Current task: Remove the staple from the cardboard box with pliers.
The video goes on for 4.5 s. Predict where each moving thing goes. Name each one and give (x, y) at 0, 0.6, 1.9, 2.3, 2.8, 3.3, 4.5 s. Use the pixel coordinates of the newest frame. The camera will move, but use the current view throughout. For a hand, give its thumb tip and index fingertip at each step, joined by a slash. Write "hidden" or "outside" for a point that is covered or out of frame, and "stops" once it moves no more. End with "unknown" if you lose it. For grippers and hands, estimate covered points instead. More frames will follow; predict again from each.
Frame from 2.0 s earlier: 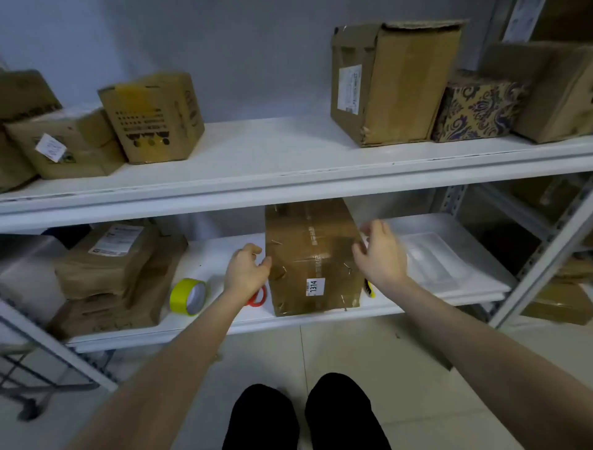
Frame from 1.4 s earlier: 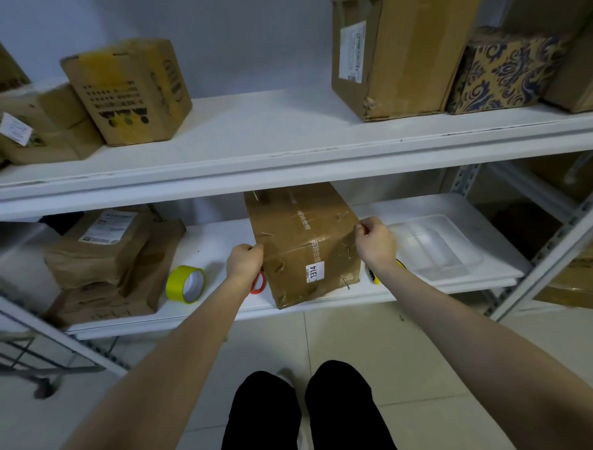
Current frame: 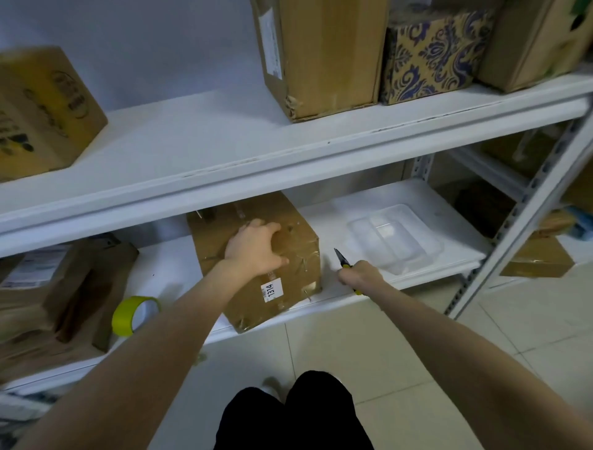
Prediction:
yellow and black pliers: (348, 270) (350, 293) (414, 263) (404, 244) (398, 250) (385, 252) (344, 266)
clear plastic tray: (395, 238) (395, 238) (395, 238) (395, 238) (396, 231) (378, 233) (372, 285)
left hand: (289, 259)/(280, 223) (290, 262)/(280, 227) (289, 266)/(283, 228) (276, 268)/(292, 228) (268, 269)/(296, 234) (269, 270)/(296, 233) (276, 260)/(278, 237)
right hand: (341, 275)/(348, 282) (339, 296)/(343, 304) (406, 262)/(419, 272) (404, 247)/(410, 252) (395, 259)/(397, 253) (388, 264)/(387, 255) (339, 270)/(351, 261)

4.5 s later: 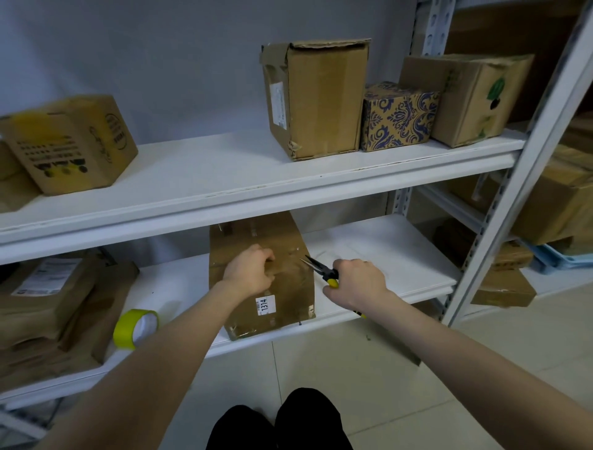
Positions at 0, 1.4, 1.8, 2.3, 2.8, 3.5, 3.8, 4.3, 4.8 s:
yellow and black pliers: (331, 277) (311, 266) (356, 268) (366, 285) (334, 288) (332, 297) (338, 321) (330, 310) (324, 308)
left hand: (273, 274)/(275, 254) (276, 273)/(274, 258) (276, 275)/(273, 256) (237, 285)/(219, 261) (220, 284)/(221, 261) (245, 270)/(251, 274) (276, 262)/(277, 266) (307, 274)/(303, 240) (293, 277)/(293, 251)
right hand: (327, 282)/(337, 275) (305, 269)/(320, 269) (350, 268)/(364, 270) (364, 287)/(370, 289) (324, 289)/(336, 295) (318, 290)/(330, 299) (323, 310)/(331, 317) (320, 299)/(322, 305) (316, 300)/(315, 304)

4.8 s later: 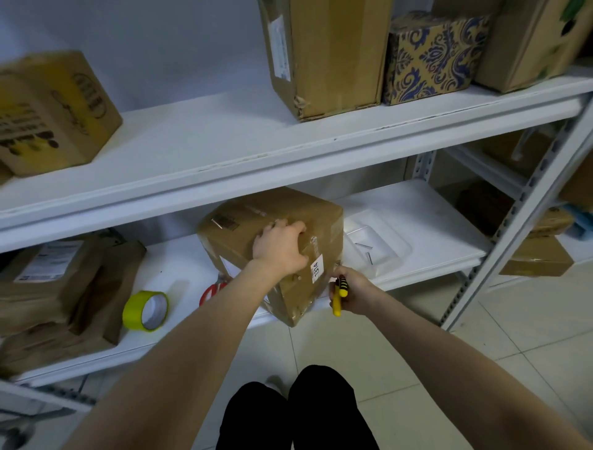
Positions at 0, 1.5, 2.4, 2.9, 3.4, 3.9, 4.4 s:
yellow and black pliers: (339, 288) (364, 256) (317, 306) (322, 304) (322, 300) (332, 303) (360, 310)
left hand: (305, 256)/(304, 227) (265, 255)/(265, 232) (267, 275)/(247, 246) (265, 274)/(249, 251) (267, 275)/(251, 256) (274, 272)/(252, 260) (276, 269)/(255, 256)
right hand: (331, 278)/(330, 283) (355, 255)/(366, 266) (306, 305)/(306, 319) (311, 306)/(312, 320) (309, 305)/(313, 315) (317, 309)/(322, 317) (349, 319)/(352, 328)

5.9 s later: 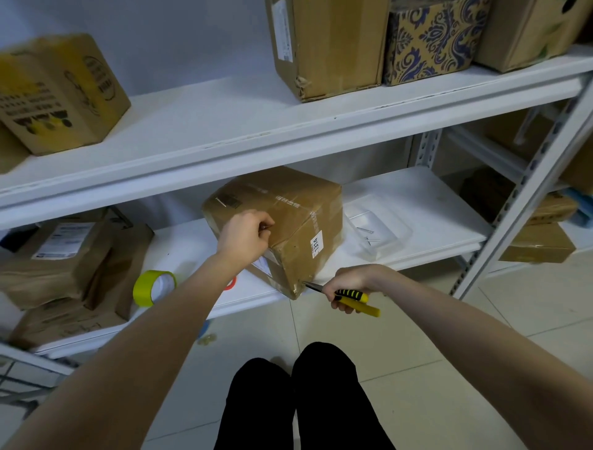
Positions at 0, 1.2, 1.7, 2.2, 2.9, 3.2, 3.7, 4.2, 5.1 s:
brown cardboard box with 1314 label: (277, 228) (277, 231) (279, 229) (277, 233) (260, 240) (258, 242) (258, 238) (257, 232) (264, 239)
yellow and black pliers: (342, 297) (391, 267) (382, 245) (340, 260) (333, 247) (325, 273) (315, 281) (311, 267) (327, 244)
red-handled scissors: (229, 282) (229, 282) (229, 282) (229, 282) (229, 282) (229, 282) (220, 302) (178, 296) hidden
left hand: (267, 229)/(273, 222) (293, 237)/(283, 216) (268, 217)/(261, 208) (217, 208)/(200, 206) (197, 238)/(183, 247) (189, 260)/(184, 263) (222, 312)/(223, 308) (208, 277)/(200, 267) (243, 241)/(226, 219)
right hand: (330, 301)/(335, 307) (381, 272)/(387, 276) (375, 242)/(384, 249) (320, 252)/(328, 258) (318, 230)/(326, 245) (308, 256)/(315, 268) (309, 267)/(309, 274) (307, 253)/(310, 262) (315, 244)/(334, 249)

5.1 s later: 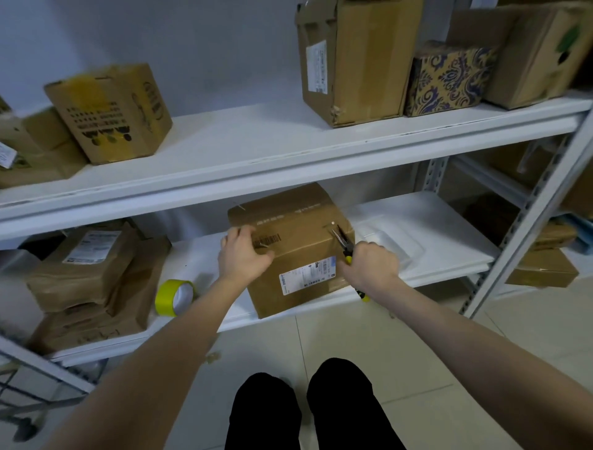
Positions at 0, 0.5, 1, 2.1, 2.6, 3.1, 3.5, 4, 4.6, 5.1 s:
yellow and black pliers: (350, 255) (341, 247) (370, 232) (363, 263) (345, 269) (350, 258) (339, 251) (352, 250) (346, 258) (341, 254)
left hand: (271, 250)/(254, 229) (291, 250)/(272, 229) (292, 251)/(273, 231) (239, 242)/(236, 247) (253, 256)/(252, 265) (299, 268)/(301, 274) (336, 225)/(339, 235) (296, 225)/(293, 228) (301, 256)/(295, 235) (306, 257)/(297, 237)
right hand: (339, 255)/(357, 260) (333, 246)/(347, 252) (362, 229)/(377, 239) (351, 250)/(358, 262) (333, 254)/(337, 263) (339, 254)/(354, 266) (325, 253)/(335, 252) (349, 261)/(373, 246) (346, 269)/(373, 253) (337, 262)/(363, 253)

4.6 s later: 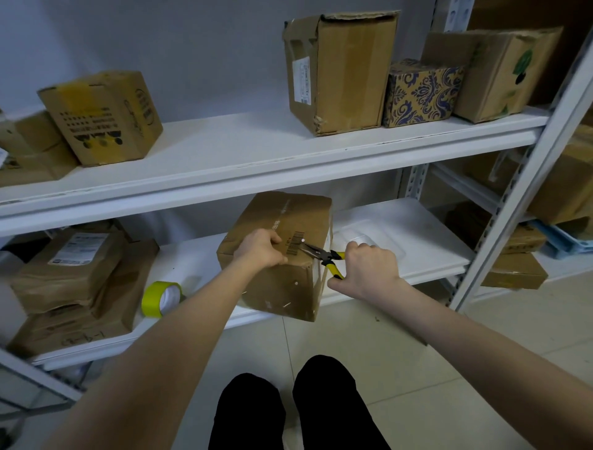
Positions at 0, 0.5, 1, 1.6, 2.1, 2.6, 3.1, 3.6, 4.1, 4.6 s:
yellow and black pliers: (328, 259) (323, 255) (327, 256) (342, 245) (391, 259) (367, 251) (324, 248) (333, 230) (320, 264) (296, 269)
left hand: (286, 257)/(280, 237) (290, 258)/(282, 240) (302, 261)/(285, 243) (296, 259)/(279, 240) (296, 259)/(281, 239) (287, 245)/(275, 234) (225, 252)/(222, 253) (232, 252)/(232, 266) (255, 255)/(249, 246) (267, 264)/(258, 244)
right hand: (327, 269)/(353, 254) (320, 262)/(344, 254) (319, 261)/(344, 267) (337, 256)/(361, 262) (384, 262)/(398, 272) (360, 256)/(371, 273) (315, 247)/(318, 263) (322, 233)/(332, 247) (319, 279)/(338, 257) (295, 281)/(316, 270)

